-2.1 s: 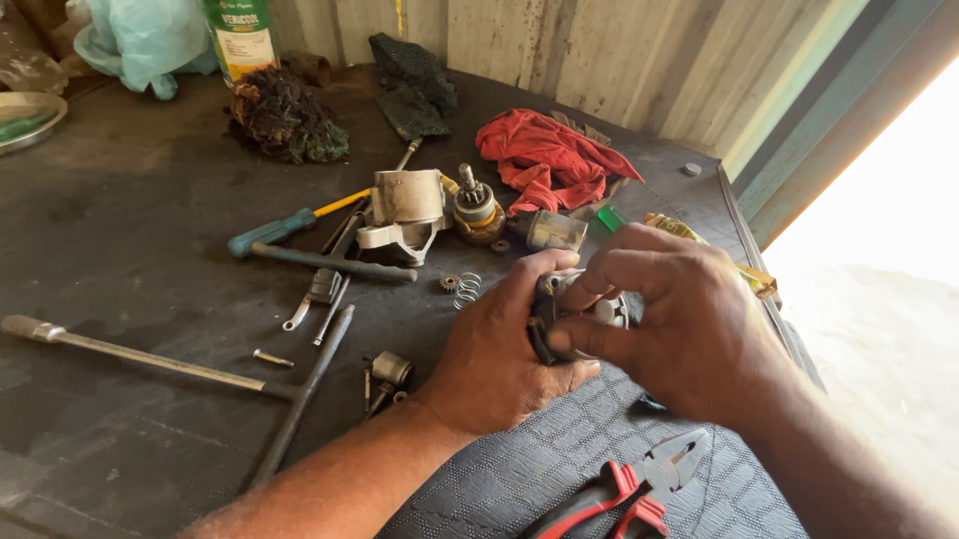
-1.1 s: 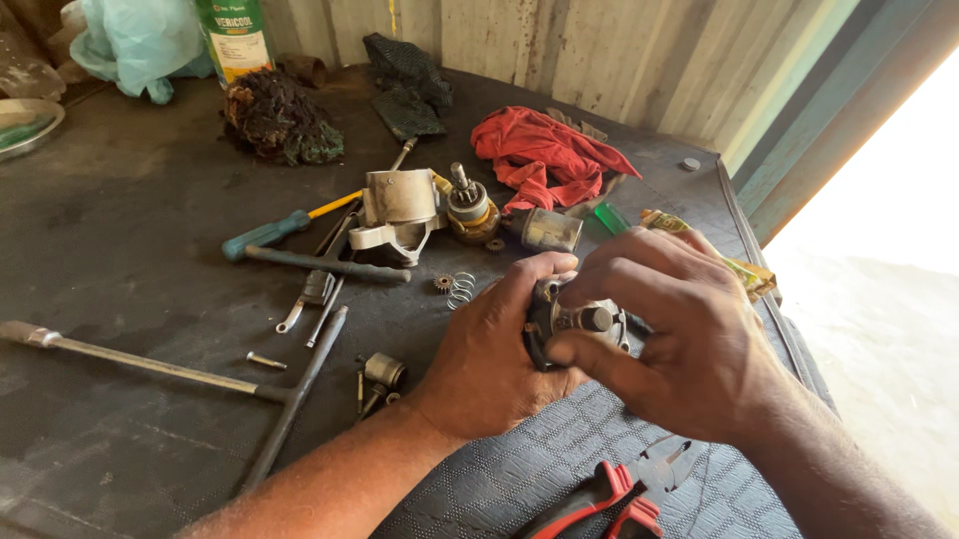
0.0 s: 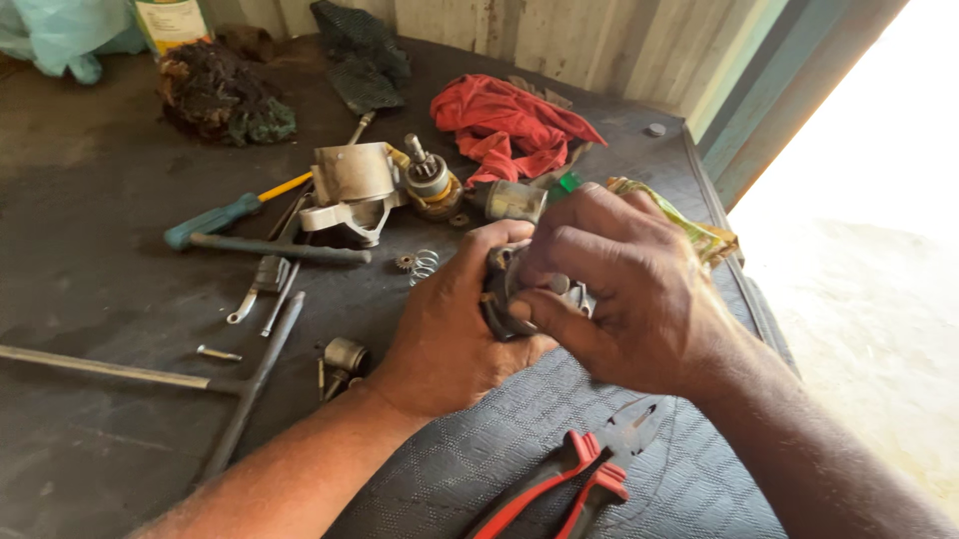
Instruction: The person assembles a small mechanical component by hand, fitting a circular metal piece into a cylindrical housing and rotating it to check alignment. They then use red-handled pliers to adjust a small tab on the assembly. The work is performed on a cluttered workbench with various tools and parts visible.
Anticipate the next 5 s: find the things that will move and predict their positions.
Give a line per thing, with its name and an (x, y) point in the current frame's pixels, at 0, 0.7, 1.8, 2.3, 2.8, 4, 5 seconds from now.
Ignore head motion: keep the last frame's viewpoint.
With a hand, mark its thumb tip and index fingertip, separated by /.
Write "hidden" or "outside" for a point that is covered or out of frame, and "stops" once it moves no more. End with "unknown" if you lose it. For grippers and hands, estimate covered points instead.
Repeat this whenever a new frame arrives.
red-handled pliers: (592, 464) (592, 464) (592, 464) (592, 464) (592, 464) (598, 467) (722, 304)
left hand: (552, 345)/(526, 227) (555, 345)/(529, 229) (558, 345)/(531, 231) (557, 347)/(531, 232) (554, 344)/(526, 233) (542, 332)/(527, 242) (543, 319)/(528, 237)
right hand: (527, 309)/(532, 285) (526, 307)/(531, 287) (528, 309)/(534, 285) (532, 306)/(530, 290) (529, 300)/(532, 282) (647, 537)/(663, 492) (823, 347)/(778, 300)

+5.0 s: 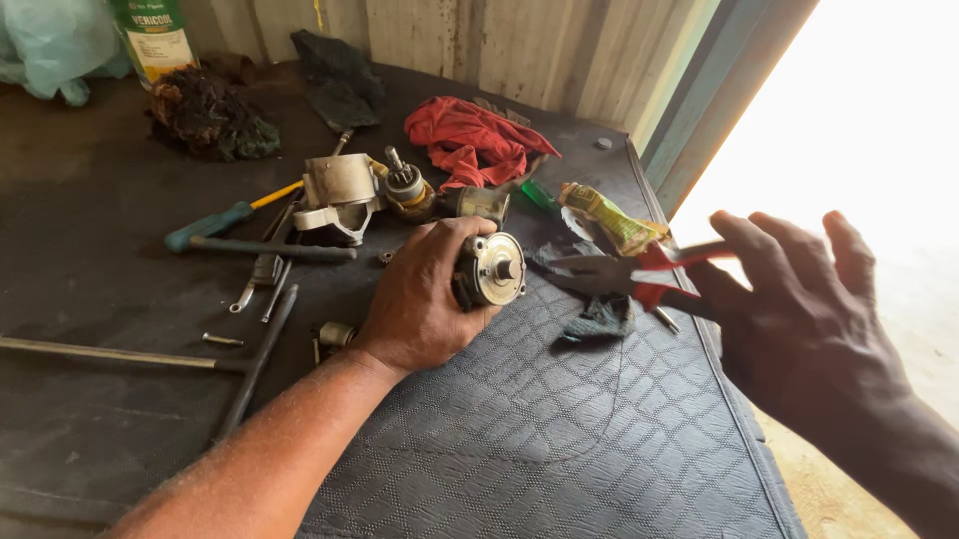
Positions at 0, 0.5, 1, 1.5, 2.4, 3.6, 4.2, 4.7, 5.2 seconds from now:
cylindrical motor housing with round metal end plate: (489, 271) (488, 271) (490, 273) (490, 273) (496, 282) (489, 271) (503, 296) (496, 280) (492, 274)
red-handled pliers: (650, 275) (616, 259) (615, 264) (612, 260) (628, 314) (609, 260) (619, 339) (632, 276) (611, 278)
left hand: (508, 296)/(492, 225) (505, 299)/(490, 227) (506, 299)/(492, 229) (506, 298)/(492, 227) (507, 305)/(504, 237) (506, 300)/(494, 229) (513, 316)/(515, 251) (505, 304)/(504, 237) (508, 303)/(499, 232)
right hand: (728, 306)/(693, 271) (692, 267)/(662, 233) (679, 282)/(662, 242) (687, 268)/(666, 222) (690, 377)/(679, 361) (706, 273)/(672, 231) (668, 378)/(683, 386) (705, 300)/(679, 257) (693, 295)/(663, 248)

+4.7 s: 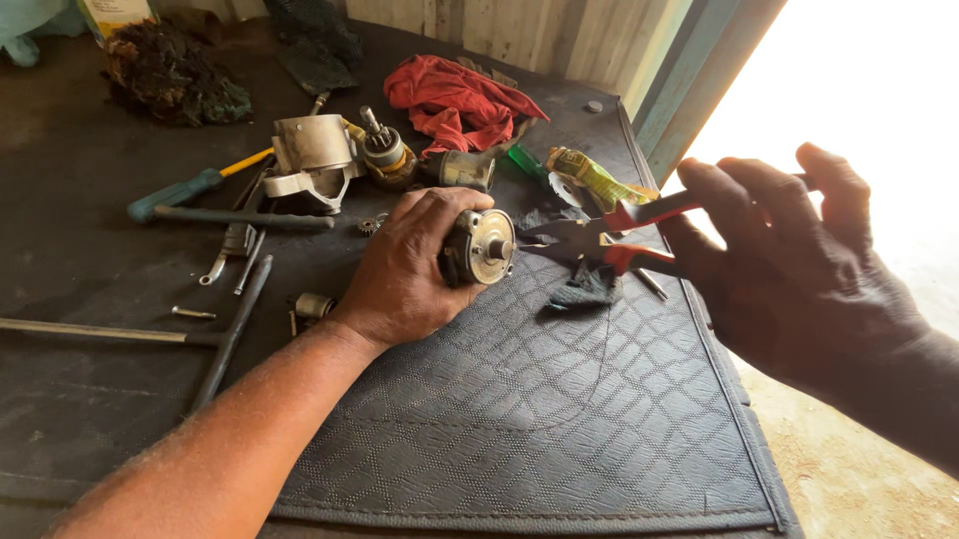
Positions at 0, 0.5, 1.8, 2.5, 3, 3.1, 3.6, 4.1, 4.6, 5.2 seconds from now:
red-handled pliers: (619, 238) (600, 240) (608, 249) (608, 263) (612, 271) (609, 246) (602, 237) (601, 236) (600, 236) (608, 298)
left hand: (489, 272)/(486, 200) (493, 271)/(481, 196) (493, 273)/(488, 200) (496, 273)/(489, 200) (489, 273)/(485, 196) (488, 271)/(479, 191) (492, 269)/(480, 191) (490, 273)/(482, 194) (491, 272)/(482, 194) (495, 280)/(502, 216)
right hand: (694, 264)/(668, 219) (681, 258)/(652, 210) (683, 278)/(650, 227) (656, 303)/(655, 281) (652, 326)/(641, 293) (658, 294)/(642, 252) (672, 266)/(639, 221) (660, 262)/(633, 211) (675, 256)/(651, 229) (640, 365)/(634, 353)

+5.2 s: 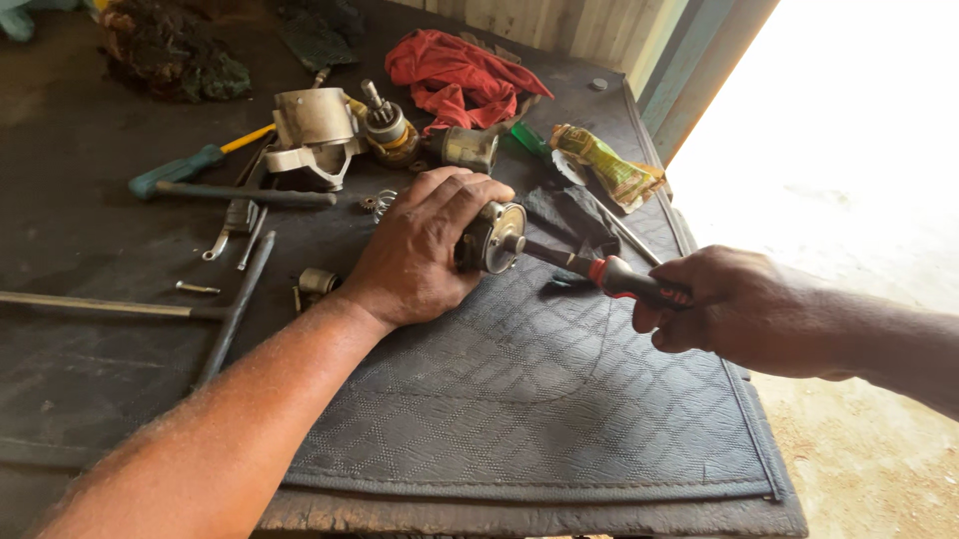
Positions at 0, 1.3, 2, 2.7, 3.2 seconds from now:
cylindrical motor housing with round metal end plate: (491, 237) (477, 213) (486, 220) (492, 227) (494, 232)
red-handled pliers: (611, 275) (604, 214) (614, 236) (621, 235) (616, 251)
left hand: (498, 257)/(506, 190) (492, 249)/(484, 168) (500, 250)/(500, 173) (502, 257)/(505, 178) (502, 267)/(509, 180)
right hand: (642, 341)/(636, 330) (658, 236)/(654, 194) (687, 260)/(639, 244) (689, 264)/(662, 227) (666, 284)/(650, 250)

